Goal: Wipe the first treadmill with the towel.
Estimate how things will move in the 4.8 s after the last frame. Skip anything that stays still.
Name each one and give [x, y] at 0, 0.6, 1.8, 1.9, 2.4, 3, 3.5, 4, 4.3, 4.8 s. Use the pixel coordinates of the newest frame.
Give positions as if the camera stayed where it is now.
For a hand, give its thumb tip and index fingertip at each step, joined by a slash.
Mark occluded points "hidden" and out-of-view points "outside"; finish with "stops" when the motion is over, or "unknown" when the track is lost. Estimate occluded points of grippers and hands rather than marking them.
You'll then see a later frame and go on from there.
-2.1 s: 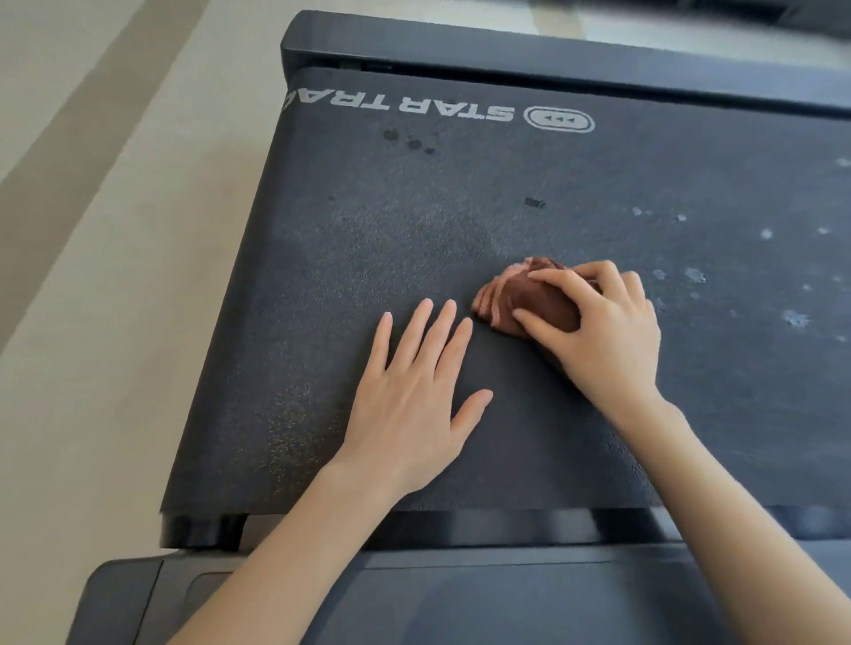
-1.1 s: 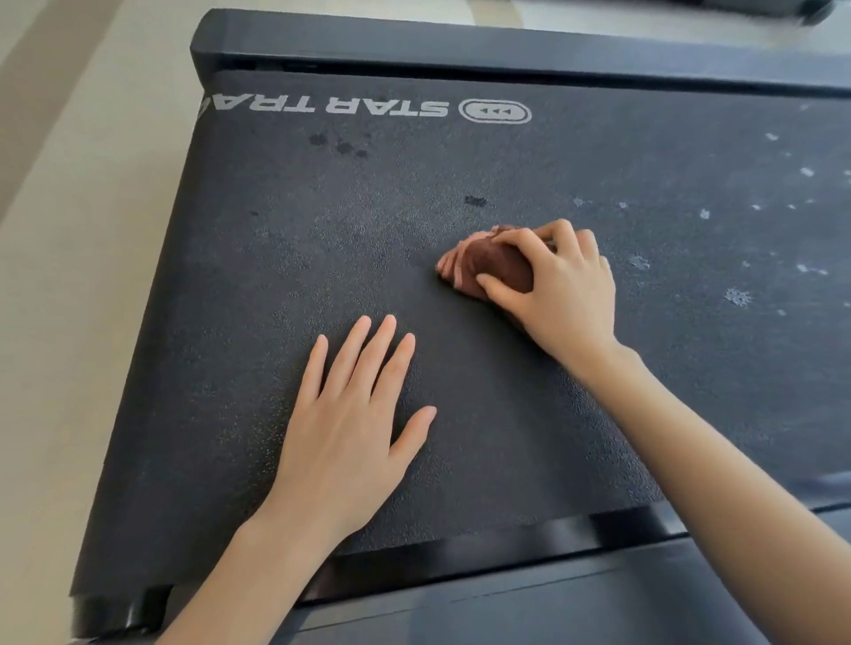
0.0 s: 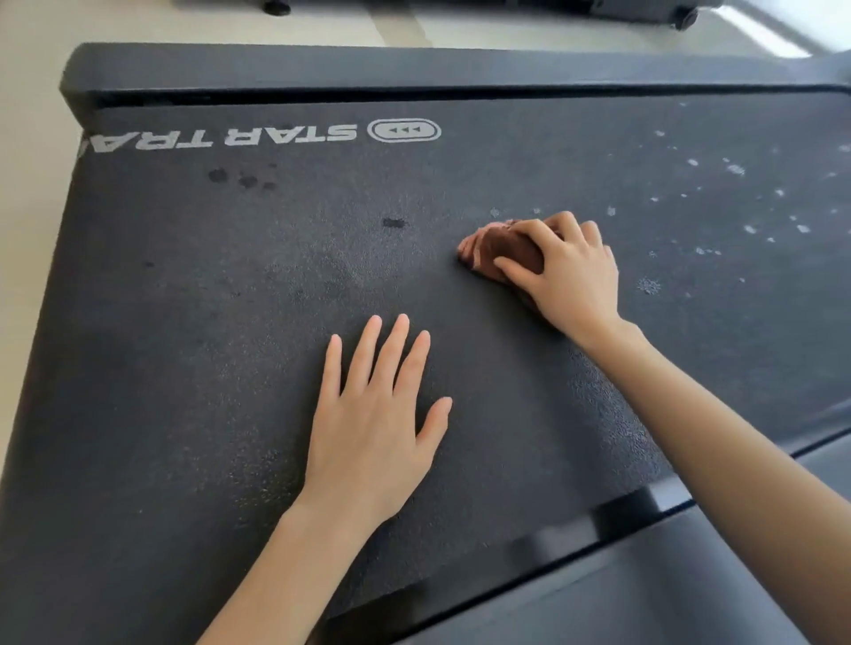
folded brown towel: [509, 254] [559, 382] [566, 410] [565, 411] [691, 298] [536, 296] [704, 339] [639, 395] [630, 286] [558, 259]
left hand: [437, 399]/[412, 344] [439, 401]/[413, 344] [442, 397]/[412, 343] [443, 400]/[414, 343] [558, 366]/[513, 316] [531, 391]/[480, 340] [537, 325]/[488, 288] stops
right hand: [498, 256]/[518, 229] [547, 396]/[557, 361] [549, 428]/[571, 388] [546, 435]/[573, 388] [685, 303]/[699, 280] [531, 312]/[529, 281] [703, 348]/[701, 321] [632, 420]/[622, 376] [626, 292]/[627, 266] [551, 255]/[560, 224]

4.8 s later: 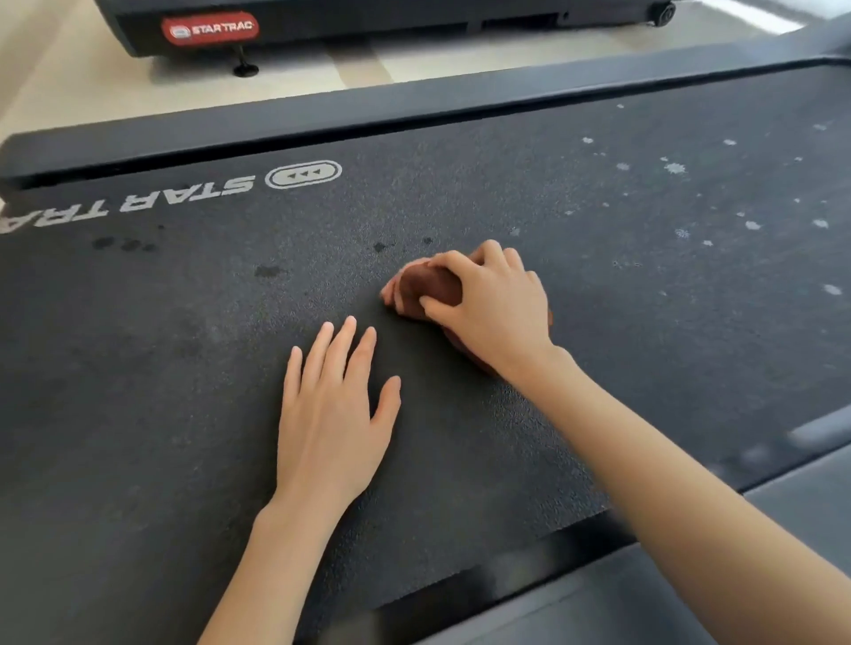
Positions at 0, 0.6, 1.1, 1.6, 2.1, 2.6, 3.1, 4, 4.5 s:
folded brown towel: [436, 293] [532, 283] [692, 331] [674, 346] [754, 280] [719, 305] [732, 305] [738, 305] [726, 241]
left hand: [392, 375]/[364, 332] [391, 377]/[366, 337] [390, 381]/[363, 336] [560, 388]/[537, 339] [629, 344]/[586, 307] [625, 343]/[585, 306] [649, 306]/[591, 279] [634, 310]/[591, 283] [636, 309]/[590, 283]
right hand: [423, 289]/[438, 255] [503, 278]/[533, 252] [664, 327]/[699, 296] [662, 355]/[678, 324] [743, 287]/[757, 262] [709, 315]/[696, 293] [723, 319]/[715, 297] [729, 315]/[731, 294] [711, 245]/[725, 224]

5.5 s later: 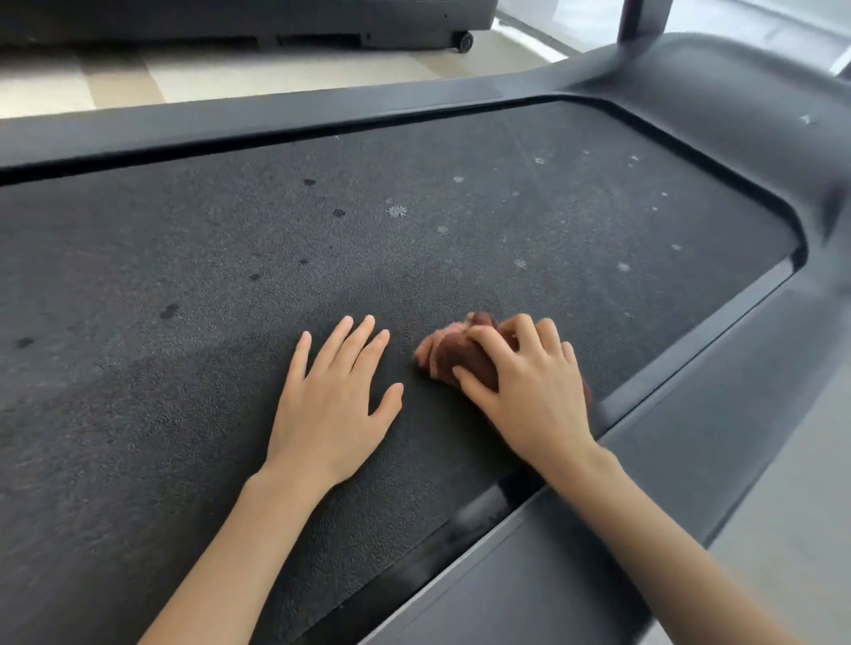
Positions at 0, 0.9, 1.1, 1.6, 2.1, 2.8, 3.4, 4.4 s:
folded brown towel: [476, 355] [511, 284] [519, 266] [449, 294] [528, 289] [494, 313] [504, 377] [561, 304]
left hand: [394, 384]/[378, 336] [392, 384]/[376, 338] [394, 383]/[377, 338] [392, 385]/[377, 339] [392, 384]/[377, 341] [390, 385]/[375, 345] [390, 389]/[375, 349] [463, 344]/[438, 304]
right hand: [461, 367]/[479, 343] [496, 281]/[515, 262] [499, 255]/[522, 241] [439, 299]/[452, 280] [511, 297]/[534, 278] [482, 318]/[500, 301] [467, 372]/[497, 348] [544, 309]/[535, 289]

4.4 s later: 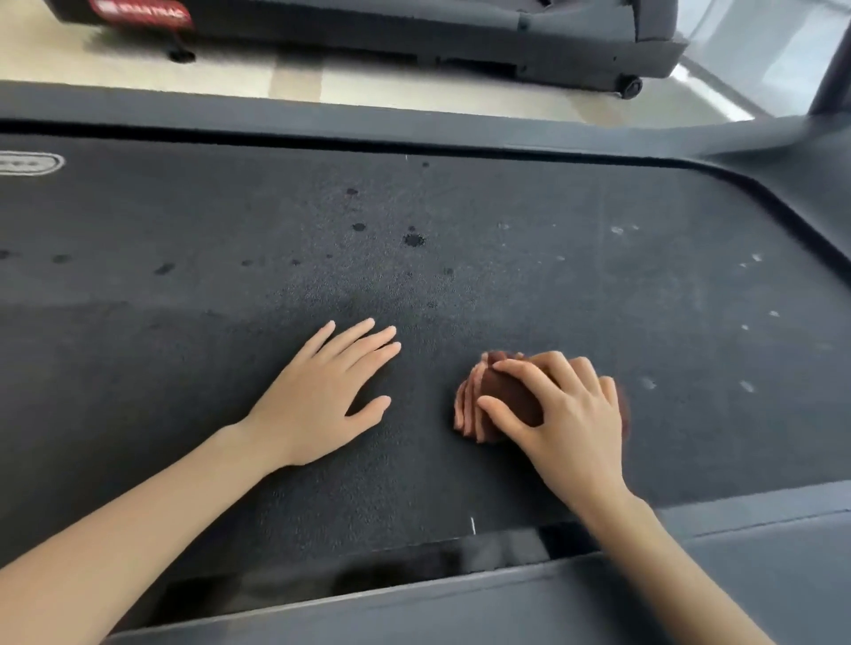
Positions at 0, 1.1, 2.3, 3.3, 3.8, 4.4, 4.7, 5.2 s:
folded brown towel: [519, 399] [435, 316] [481, 369] [540, 438] [660, 429] [640, 302] [622, 355] [637, 398]
left hand: [389, 397]/[395, 347] [377, 378]/[371, 325] [379, 381]/[373, 332] [404, 396]/[398, 349] [550, 405]/[545, 346] [538, 409]/[530, 364] stops
right hand: [490, 397]/[502, 370] [400, 299]/[432, 293] [445, 354]/[475, 342] [504, 423]/[531, 405] [631, 404]/[658, 400] [613, 277]/[644, 277] [595, 332]/[625, 333] [613, 371]/[638, 372]

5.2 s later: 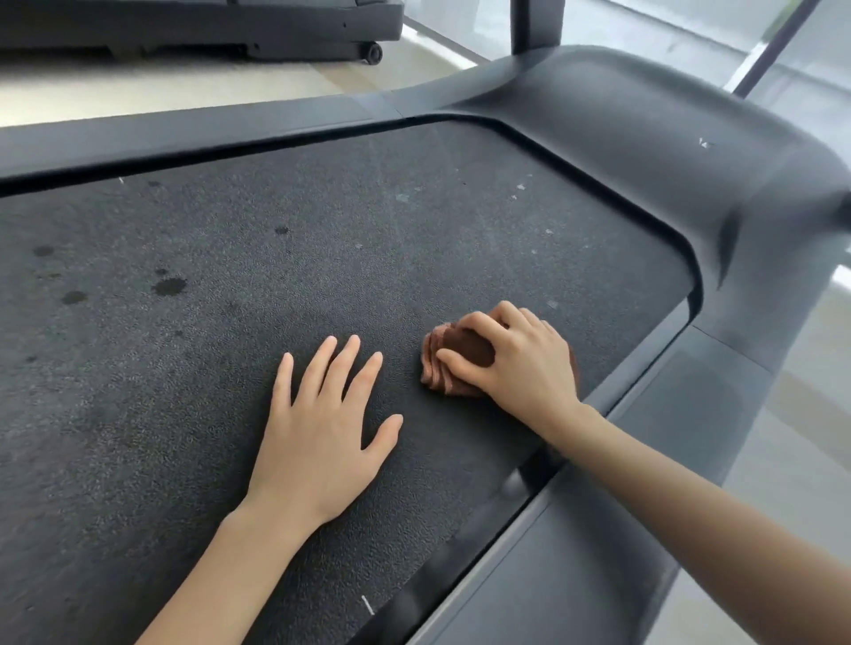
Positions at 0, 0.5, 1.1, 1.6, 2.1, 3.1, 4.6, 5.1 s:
folded brown towel: [475, 359] [500, 385] [560, 259] [561, 294] [569, 332] [629, 236] [544, 246] [531, 241]
left hand: [390, 419]/[366, 367] [395, 418]/[368, 362] [477, 368]/[452, 324] [491, 376]/[453, 339] [526, 350]/[494, 315] [541, 322]/[517, 294] [535, 318]/[515, 298] [524, 333]/[513, 311]
right hand: [444, 345]/[467, 332] [470, 382]/[490, 350] [543, 253]/[562, 243] [547, 287]/[564, 282] [550, 322]/[561, 305] [613, 229]/[629, 225] [528, 240]/[541, 240] [512, 232]/[529, 227]

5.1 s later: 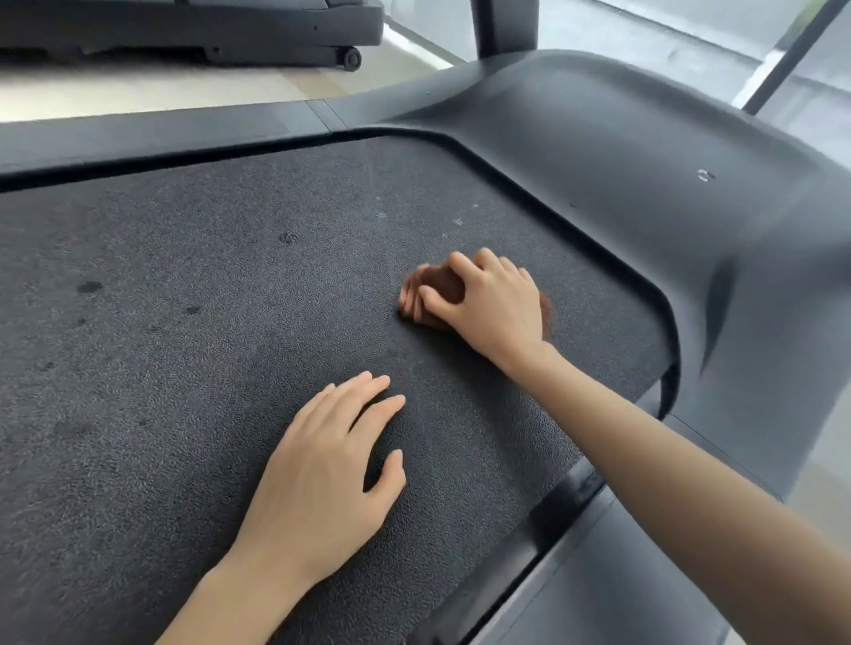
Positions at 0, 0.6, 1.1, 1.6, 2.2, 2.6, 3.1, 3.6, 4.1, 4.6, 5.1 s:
folded brown towel: [452, 297] [430, 331] [420, 308] [393, 384] [330, 313] [160, 583] [147, 372] [191, 577] [168, 359] [149, 404] [28, 562]
left hand: [398, 452]/[401, 406] [382, 469]/[381, 427] [343, 500]/[351, 454] [275, 551]/[302, 486] outside outside outside outside outside outside unknown
right hand: [423, 287]/[453, 277] [406, 323]/[429, 304] [393, 294]/[422, 287] [354, 380]/[384, 356] [292, 300]/[334, 283] [88, 617]/[146, 547] [78, 369]/[143, 335] [119, 609]/[173, 529] [108, 356]/[172, 329] [99, 433]/[155, 366] outside/[50, 494]

